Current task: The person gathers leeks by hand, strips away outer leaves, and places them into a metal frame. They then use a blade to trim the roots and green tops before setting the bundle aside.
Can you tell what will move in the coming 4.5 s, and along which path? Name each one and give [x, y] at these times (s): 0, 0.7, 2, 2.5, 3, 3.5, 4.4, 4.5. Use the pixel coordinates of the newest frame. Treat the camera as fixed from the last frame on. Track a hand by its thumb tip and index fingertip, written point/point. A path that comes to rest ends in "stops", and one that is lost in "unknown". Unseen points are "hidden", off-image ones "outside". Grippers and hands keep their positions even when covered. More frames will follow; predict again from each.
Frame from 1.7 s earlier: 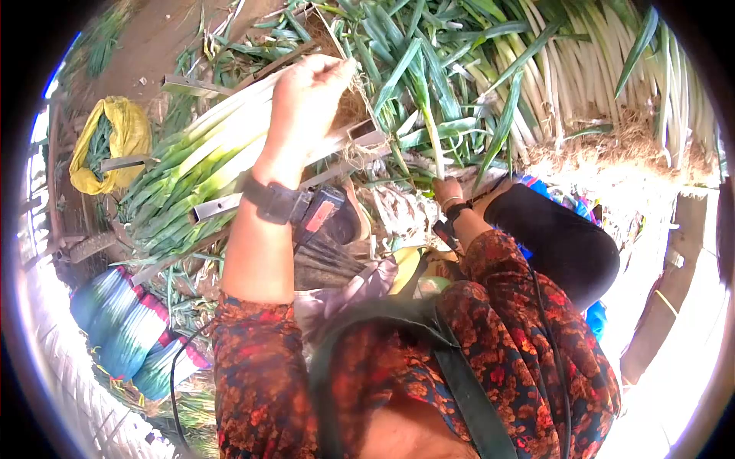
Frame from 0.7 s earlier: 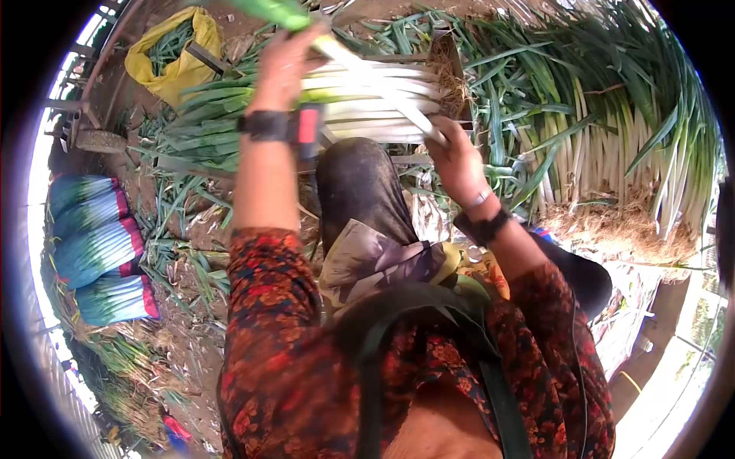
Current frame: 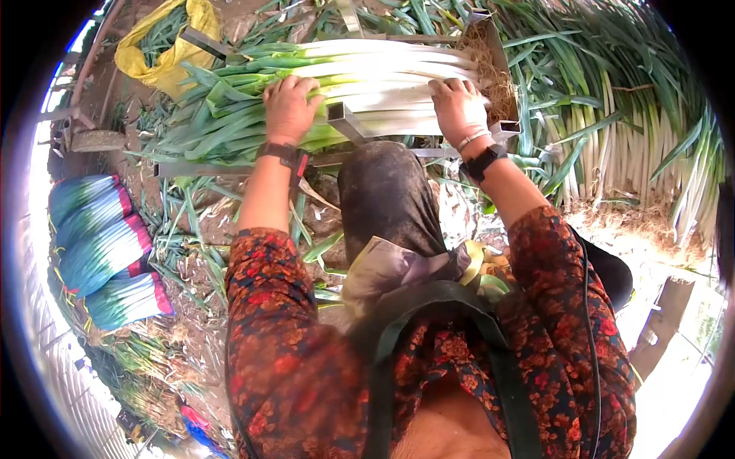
leek with white stalk and green leaves: hidden hidden hidden hidden hidden [599, 114] [591, 173] [591, 189]
left hand: [321, 97]/[314, 87] [328, 112]/[326, 96] [251, 144]/[240, 150] [247, 108]/[240, 115] [569, 85]/[562, 88] [579, 136]/[574, 131] [587, 157]/[597, 157] [583, 166]/[586, 171]
right hand: [438, 96]/[432, 84] [436, 108]/[428, 88] [413, 83]/[432, 54] [412, 78]/[435, 52] [465, 184]/[462, 172] [593, 139]/[599, 137] [610, 252]/[608, 262] [609, 285]/[603, 289]

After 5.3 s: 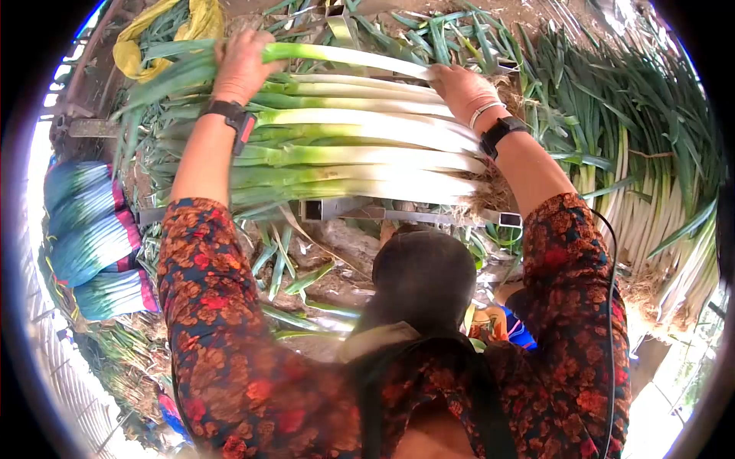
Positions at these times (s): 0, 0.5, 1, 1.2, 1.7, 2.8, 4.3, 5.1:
leek with white stalk and green leaves: [319, 53] [350, 80] [346, 91] [346, 91] [346, 91] hidden hidden hidden
leek with white stalk and green leaves: hidden hidden hidden hidden [586, 189] [505, 143] [289, 114] [320, 44]
left hand: [273, 61]/[271, 37] [313, 78]/[311, 66] [307, 83]/[320, 71] [312, 81]/[315, 68] [312, 77]/[314, 65] [519, 135]/[571, 138] [195, 155]/[191, 131] [260, 68]/[256, 48]
right hand: [439, 81]/[437, 74] [447, 89]/[447, 91] [447, 76]/[442, 75] [570, 95]/[570, 84] [576, 227]/[582, 226] [588, 327]/[568, 319] [539, 263]/[541, 244] [475, 93]/[469, 75]

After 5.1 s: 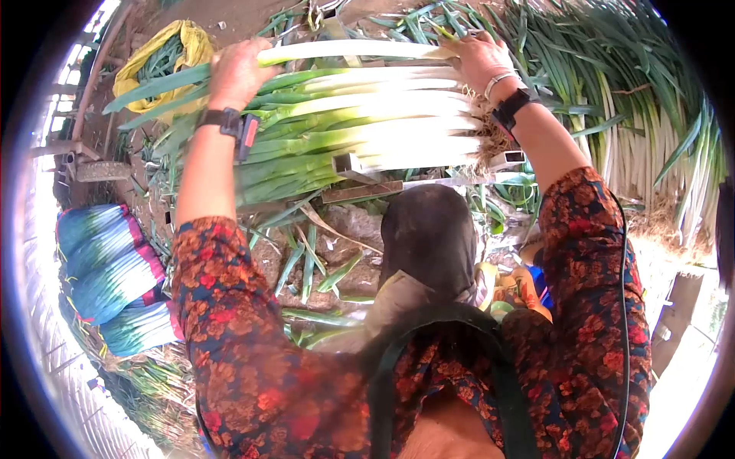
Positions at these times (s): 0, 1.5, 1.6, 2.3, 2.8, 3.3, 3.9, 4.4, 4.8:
leek with white stalk and green leaves: [316, 49] [344, 82] [344, 82] [344, 82] [344, 82] hidden hidden hidden hidden
leek with white stalk and green leaves: hidden [605, 117] [597, 117] [561, 106] [420, 3] [331, 77] [346, 77] stops
left hand: [274, 67]/[269, 51] [307, 90]/[304, 91] [307, 90]/[304, 90] [312, 86]/[308, 85] [316, 86]/[314, 86] [320, 87]/[316, 82] [313, 85]/[312, 76] [310, 84]/[310, 80] [306, 85]/[304, 80]
right hand: [456, 59]/[447, 46] [598, 156]/[602, 158] [583, 155]/[588, 156] [554, 121]/[555, 122] [444, 30]/[438, 5] [347, 74]/[344, 67] [570, 73]/[569, 72] [604, 161]/[611, 159] [582, 163]/[591, 163]

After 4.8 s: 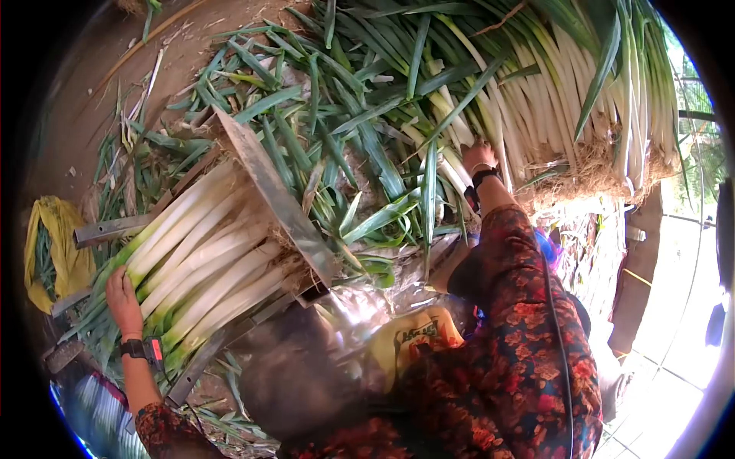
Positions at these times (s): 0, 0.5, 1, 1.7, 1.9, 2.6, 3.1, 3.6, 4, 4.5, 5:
thick leek with white stalk and green leaves: [450, 118] [384, 124] [69, 267] [143, 228] [144, 232] [149, 221] [149, 221] [149, 221] hidden hidden hidden
leek with white stalk and green leaves: hidden hidden hidden hidden hidden [499, 101] [468, 97] [437, 307] [109, 271] [147, 241] [144, 239]
left hand: [123, 279]/[120, 269] [124, 277]/[120, 267] [124, 282]/[120, 274] [126, 274]/[111, 259] [129, 272]/[118, 254] [126, 273]/[118, 255] [134, 260]/[125, 261] [407, 268]/[416, 252] [77, 340]/[85, 342] [126, 301]/[122, 298] [124, 291]/[119, 288]
right hand: [464, 147]/[477, 139] [401, 193]/[412, 194] [111, 296]/[90, 275] [158, 217]/[166, 208] [161, 216]/[161, 204] [509, 151]/[518, 150] [485, 184]/[482, 184] [529, 436]/[509, 417] [414, 401]/[407, 391] [222, 228]/[225, 212] [364, 138]/[365, 127]

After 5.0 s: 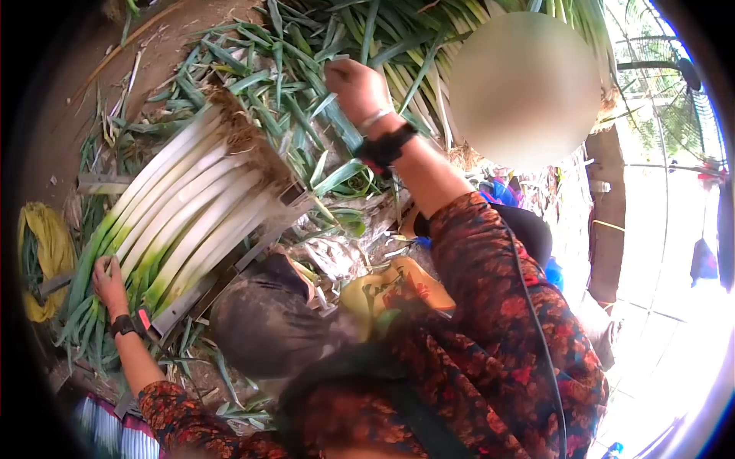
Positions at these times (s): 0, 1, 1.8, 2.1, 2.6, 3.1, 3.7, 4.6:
leek with white stalk and green leaves: hidden [423, 129] [117, 256] [115, 216] [128, 194] stops
leek with white stalk and green leaves: hidden hidden hidden hidden hidden hidden [442, 87] [332, 156]
left hand: [112, 258]/[107, 258] [146, 182]/[146, 159] [109, 315]/[89, 305] [108, 271]/[97, 270] [131, 249]/[122, 252] [91, 233]/[90, 219] [382, 170]/[378, 160] [337, 123]/[338, 139]
right hand: [327, 79]/[328, 73] [455, 214]/[443, 202] [210, 223]/[195, 210] [177, 178]/[180, 167] [211, 160]/[212, 155] [199, 194]/[189, 179] [452, 110]/[458, 105] [361, 239]/[355, 232]

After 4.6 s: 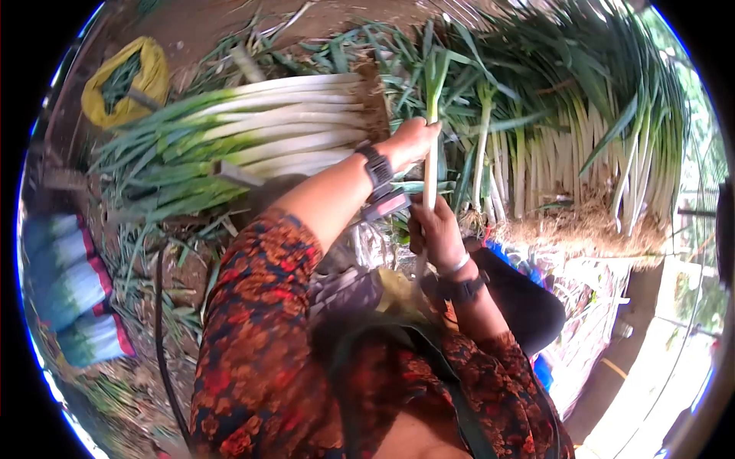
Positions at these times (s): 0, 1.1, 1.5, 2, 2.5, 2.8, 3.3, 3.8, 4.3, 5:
leek with white stalk and green leaves: [432, 132] [222, 144] [239, 133] [269, 134] hidden hidden hidden hidden hidden hidden
leek with white stalk and green leaves: [483, 124] [483, 124] [483, 124] [483, 124] [485, 133] [456, 112] [417, 126] [413, 122] [413, 137] [192, 97]
left hand: [440, 128]/[435, 140] [206, 151]/[192, 140] [218, 143]/[204, 139] [239, 64]/[242, 61] [425, 137]/[424, 133] [432, 138]/[426, 132] [433, 119]/[421, 117] [402, 75]/[406, 82] [419, 100]/[426, 105] [148, 66]/[166, 59]
right hand: [417, 206]/[414, 202] [323, 131]/[326, 122] [328, 125]/[330, 126] [347, 202]/[346, 192] [466, 185]/[476, 188] [424, 156]/[420, 164] [428, 226]/[425, 234] [436, 294]/[443, 280] [414, 301]/[420, 286] [364, 172]/[363, 149]

